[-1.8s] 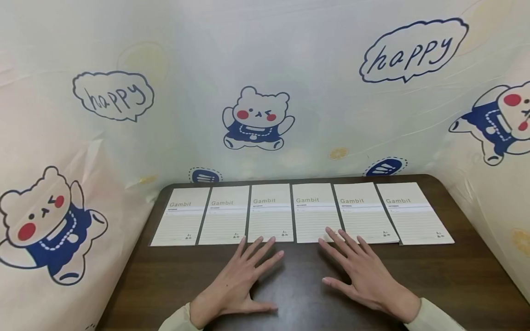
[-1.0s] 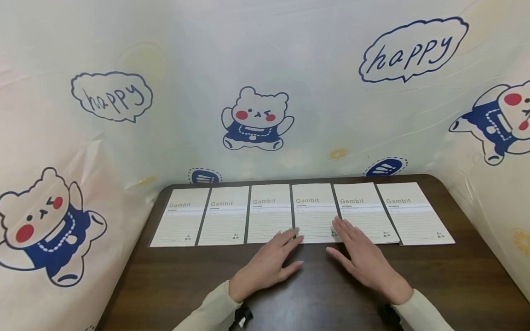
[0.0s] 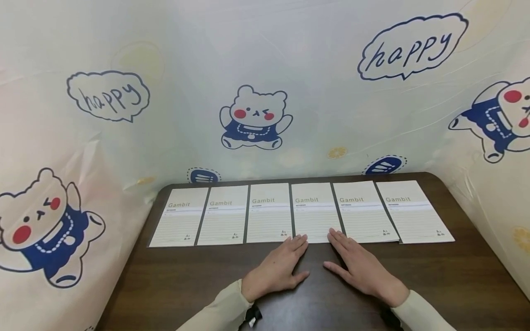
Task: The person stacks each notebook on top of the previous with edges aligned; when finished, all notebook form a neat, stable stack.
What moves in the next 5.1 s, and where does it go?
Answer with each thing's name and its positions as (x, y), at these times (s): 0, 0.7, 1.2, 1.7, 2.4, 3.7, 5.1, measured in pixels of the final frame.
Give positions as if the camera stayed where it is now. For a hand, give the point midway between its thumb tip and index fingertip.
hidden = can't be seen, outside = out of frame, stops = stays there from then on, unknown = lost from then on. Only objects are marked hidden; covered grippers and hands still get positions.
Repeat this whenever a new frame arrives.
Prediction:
cream Gambit notebook: (316, 211) (317, 218) (317, 218) (318, 218) (318, 224) (305, 218) (270, 212)
left hand: (301, 258) (303, 259) (282, 245) (279, 244) (285, 249) (272, 243) (238, 234)
right hand: (320, 250) (325, 248) (342, 241) (344, 242) (340, 247) (323, 241) (284, 229)

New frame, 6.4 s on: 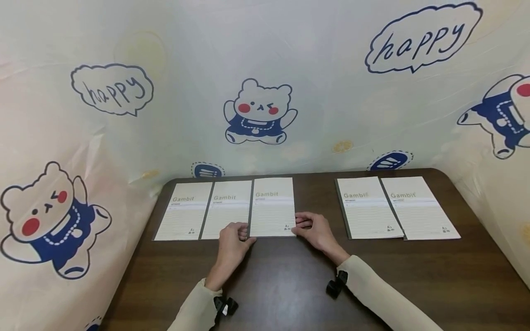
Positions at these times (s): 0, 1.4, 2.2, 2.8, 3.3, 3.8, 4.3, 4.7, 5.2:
cream Gambit notebook: (368, 207) (368, 207) (367, 206) (363, 209) (360, 210) (360, 210) (360, 212) stops
left hand: (244, 234) (327, 244) (352, 253) unknown
right hand: (287, 223) (378, 228) (376, 237) (369, 242) (370, 238) (381, 227) (382, 232) (380, 235) (375, 237)

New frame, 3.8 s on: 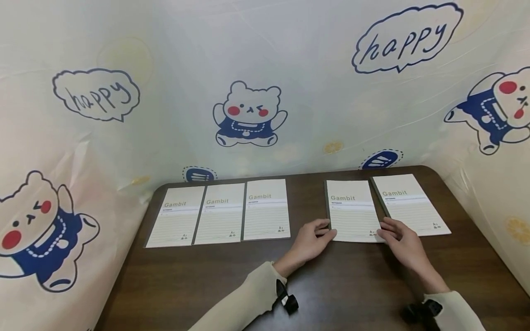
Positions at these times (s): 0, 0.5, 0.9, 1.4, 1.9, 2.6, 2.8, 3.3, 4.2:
cream Gambit notebook: (353, 210) (353, 211) (354, 214) (351, 214) (336, 213) (293, 210) (282, 208) (267, 207) (266, 206)
left hand: (326, 227) (321, 223) (324, 229) (320, 233) (303, 233) (262, 229) (251, 228) (235, 226) (234, 228)
right hand: (374, 226) (374, 231) (372, 234) (368, 236) (351, 235) (306, 229) (295, 227) (279, 225) (279, 224)

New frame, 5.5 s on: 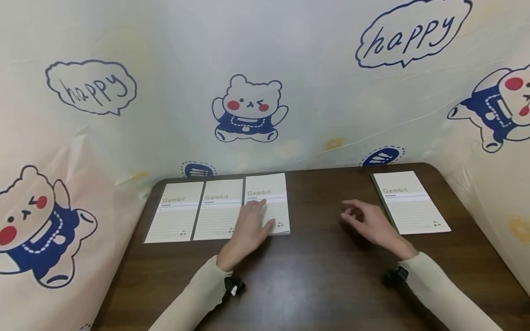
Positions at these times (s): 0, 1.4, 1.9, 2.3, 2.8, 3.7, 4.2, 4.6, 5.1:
cream Gambit notebook: (408, 201) (407, 201) (405, 204) (404, 207) (404, 209) (389, 209) (345, 200) (307, 200) (276, 202)
left hand: (262, 211) (395, 247) (394, 249) (388, 231) (374, 219) (352, 219) (311, 211) (274, 211) (244, 215)
right hand: (336, 210) (421, 231) (418, 235) (427, 227) (426, 230) (408, 228) (360, 219) (320, 218) (290, 218)

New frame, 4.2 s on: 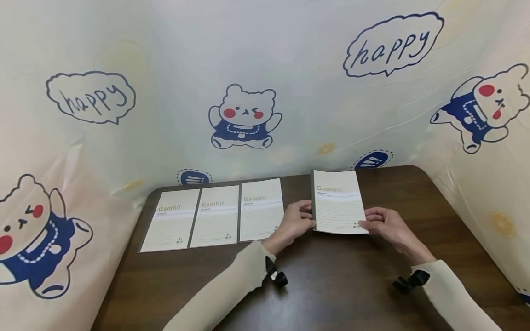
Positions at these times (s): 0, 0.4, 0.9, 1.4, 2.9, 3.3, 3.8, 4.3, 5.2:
cream Gambit notebook: (339, 201) (300, 203) (272, 205) (261, 206) (257, 208) stops
cream Gambit notebook: (215, 215) (215, 215) (215, 215) (215, 215) (215, 215) (215, 215) (214, 214) (213, 222) (211, 228)
left hand: (306, 213) (270, 215) (241, 220) (229, 222) (229, 223) (209, 230) (203, 245) (203, 254) (177, 250)
right hand: (353, 220) (315, 220) (286, 221) (274, 222) (273, 220) (245, 224) (209, 258) (209, 269) (226, 255)

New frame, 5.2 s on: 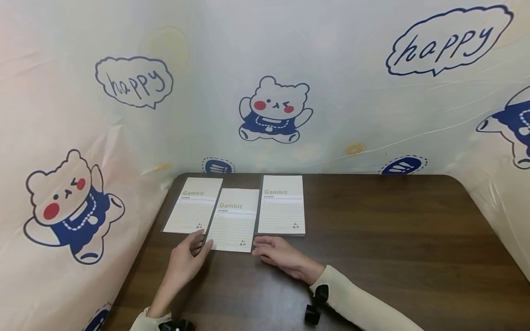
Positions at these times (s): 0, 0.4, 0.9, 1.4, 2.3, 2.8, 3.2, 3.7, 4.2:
cream Gambit notebook: (233, 219) (232, 219) (232, 222) (226, 224) (264, 201) (283, 200) stops
left hand: (199, 236) (197, 237) (195, 240) (188, 241) (228, 222) (249, 218) (250, 221) stops
right hand: (245, 247) (250, 242) (243, 244) (239, 249) (278, 224) (296, 221) stops

